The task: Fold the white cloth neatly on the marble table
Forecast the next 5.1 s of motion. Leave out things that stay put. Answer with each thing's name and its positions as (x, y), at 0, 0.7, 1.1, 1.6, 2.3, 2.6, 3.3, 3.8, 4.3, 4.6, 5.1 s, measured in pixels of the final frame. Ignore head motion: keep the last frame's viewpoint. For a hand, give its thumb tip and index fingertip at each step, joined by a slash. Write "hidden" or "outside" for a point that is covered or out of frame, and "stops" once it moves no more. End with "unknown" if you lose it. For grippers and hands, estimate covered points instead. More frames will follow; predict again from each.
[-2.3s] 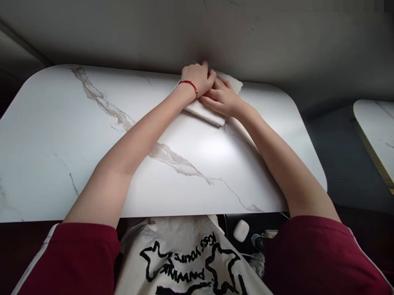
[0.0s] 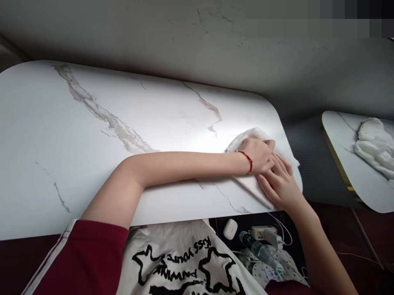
folded white cloth: (260, 166) (270, 123) (268, 111) (267, 134) (253, 154) (226, 114) (220, 125) (219, 168) (192, 110) (184, 102) (184, 99)
left hand: (270, 155)/(263, 145) (272, 111)/(267, 104) (270, 97)/(265, 93) (272, 123)/(265, 115) (261, 145)/(254, 135) (229, 102)/(223, 95) (220, 114)/(215, 106) (226, 156)/(222, 149) unknown
right hand: (257, 175)/(248, 161) (263, 128)/(254, 118) (264, 114)/(255, 102) (264, 141)/(255, 130) (253, 162)/(243, 150) (223, 122)/(216, 111) (212, 133)/(208, 122) (213, 176)/(207, 157) (179, 117)/(179, 109) (174, 105)/(173, 100) (174, 105)/(172, 97)

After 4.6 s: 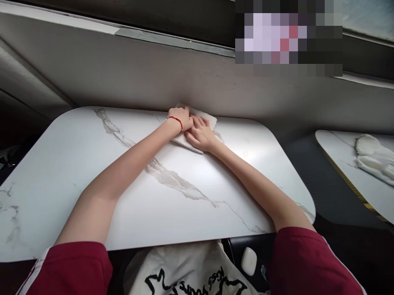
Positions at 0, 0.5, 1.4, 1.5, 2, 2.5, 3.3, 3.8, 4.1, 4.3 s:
folded white cloth: (193, 129) (192, 127) (188, 203) (188, 202) (167, 156) (149, 132) (137, 140) (104, 210) (85, 193) (83, 177)
left hand: (188, 116)/(185, 113) (188, 117)/(185, 113) (183, 191)/(184, 187) (182, 187)/(184, 181) (162, 145)/(161, 141) (142, 125)/(141, 121) (130, 133)/(128, 127) (92, 201)/(96, 193) (74, 184)/(77, 176) (77, 168)/(77, 162)
right hand: (184, 132)/(183, 128) (185, 132)/(182, 125) (173, 221)/(182, 188) (172, 216)/(181, 184) (160, 169)/(158, 151) (144, 142)/(140, 133) (132, 150)/(132, 140) (103, 231)/(99, 208) (81, 212)/(77, 191) (80, 193)/(77, 176)

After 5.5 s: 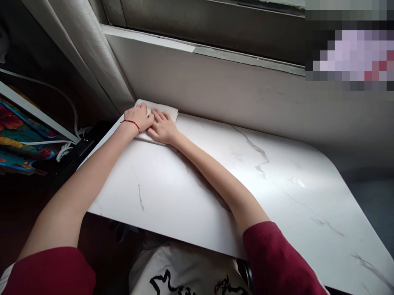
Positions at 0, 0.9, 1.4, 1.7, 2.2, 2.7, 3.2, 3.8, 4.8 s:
folded white cloth: (155, 121) (116, 180) (166, 129) (188, 131) (193, 193) (213, 158) (233, 136) (234, 139) (257, 186)
left hand: (149, 115)/(144, 111) (111, 168)/(108, 165) (165, 123)/(159, 118) (188, 124)/(182, 118) (195, 183)/(188, 171) (216, 152)/(208, 144) (237, 128)/(227, 123) (237, 134)/(229, 127) (256, 175)/(245, 171)
right hand: (146, 128)/(147, 120) (112, 194)/(110, 175) (161, 138)/(160, 130) (182, 137)/(181, 128) (191, 209)/(186, 189) (212, 171)/(203, 158) (231, 144)/(221, 135) (230, 146)/(226, 138) (250, 185)/(249, 192)

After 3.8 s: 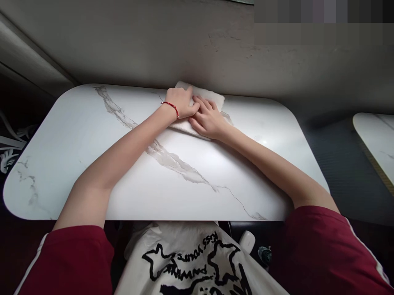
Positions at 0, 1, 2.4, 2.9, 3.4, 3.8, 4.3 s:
folded white cloth: (196, 111) (219, 155) (255, 170) (267, 141) (269, 114) (289, 163) (269, 163)
left hand: (196, 104)/(190, 97) (217, 143)/(208, 142) (246, 177)/(251, 161) (262, 146)/(263, 132) (269, 118)/(271, 106) (285, 168)/(288, 154) (264, 171)/(268, 154)
right hand: (190, 119)/(188, 111) (209, 155)/(212, 162) (248, 174)/(249, 155) (264, 143)/(260, 130) (272, 116)/(267, 107) (290, 168)/(285, 151) (267, 168)/(262, 151)

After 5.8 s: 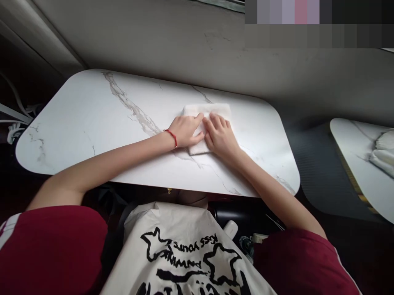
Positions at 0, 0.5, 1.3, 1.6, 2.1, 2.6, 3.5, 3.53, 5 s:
folded white cloth: (207, 128) (170, 137) (137, 97) (126, 124) (109, 148) (93, 102) (137, 125) (141, 129) (194, 101)
left hand: (202, 133)/(199, 122) (163, 142)/(161, 133) (122, 93)/(123, 97) (115, 96)/(114, 108) (110, 107)/(110, 116) (93, 88)/(96, 91) (127, 115)/(125, 110) (131, 119)/(128, 115) (180, 104)/(185, 94)
right hand: (205, 133)/(202, 119) (171, 141)/(161, 125) (127, 107)/(124, 91) (115, 135)/(110, 118) (93, 160)/(79, 149) (69, 105)/(89, 109) (134, 139)/(119, 124) (137, 144)/(120, 128) (182, 109)/(176, 99)

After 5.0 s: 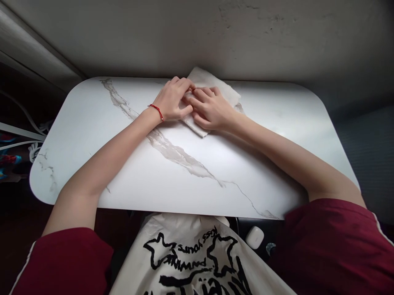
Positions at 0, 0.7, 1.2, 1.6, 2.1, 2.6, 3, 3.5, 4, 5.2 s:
folded white cloth: (207, 102) (206, 165) (205, 117) (211, 102) (230, 132) (273, 166) (282, 110) (278, 98) (283, 106) (298, 122)
left hand: (191, 107)/(195, 93) (198, 168)/(203, 168) (184, 130)/(194, 111) (196, 114)/(204, 94) (210, 142)/(219, 125) (257, 170)/(273, 149) (266, 118)/(279, 98) (261, 99)/(270, 85) (261, 110)/(271, 94) (284, 131)/(292, 109)
right hand: (193, 114)/(185, 101) (196, 185)/(180, 173) (186, 134)/(180, 117) (197, 114)/(194, 95) (210, 146)/(218, 125) (255, 171)/(267, 151) (269, 118)/(269, 105) (264, 102)/(265, 90) (265, 110)/(266, 98) (285, 130)/(281, 113)

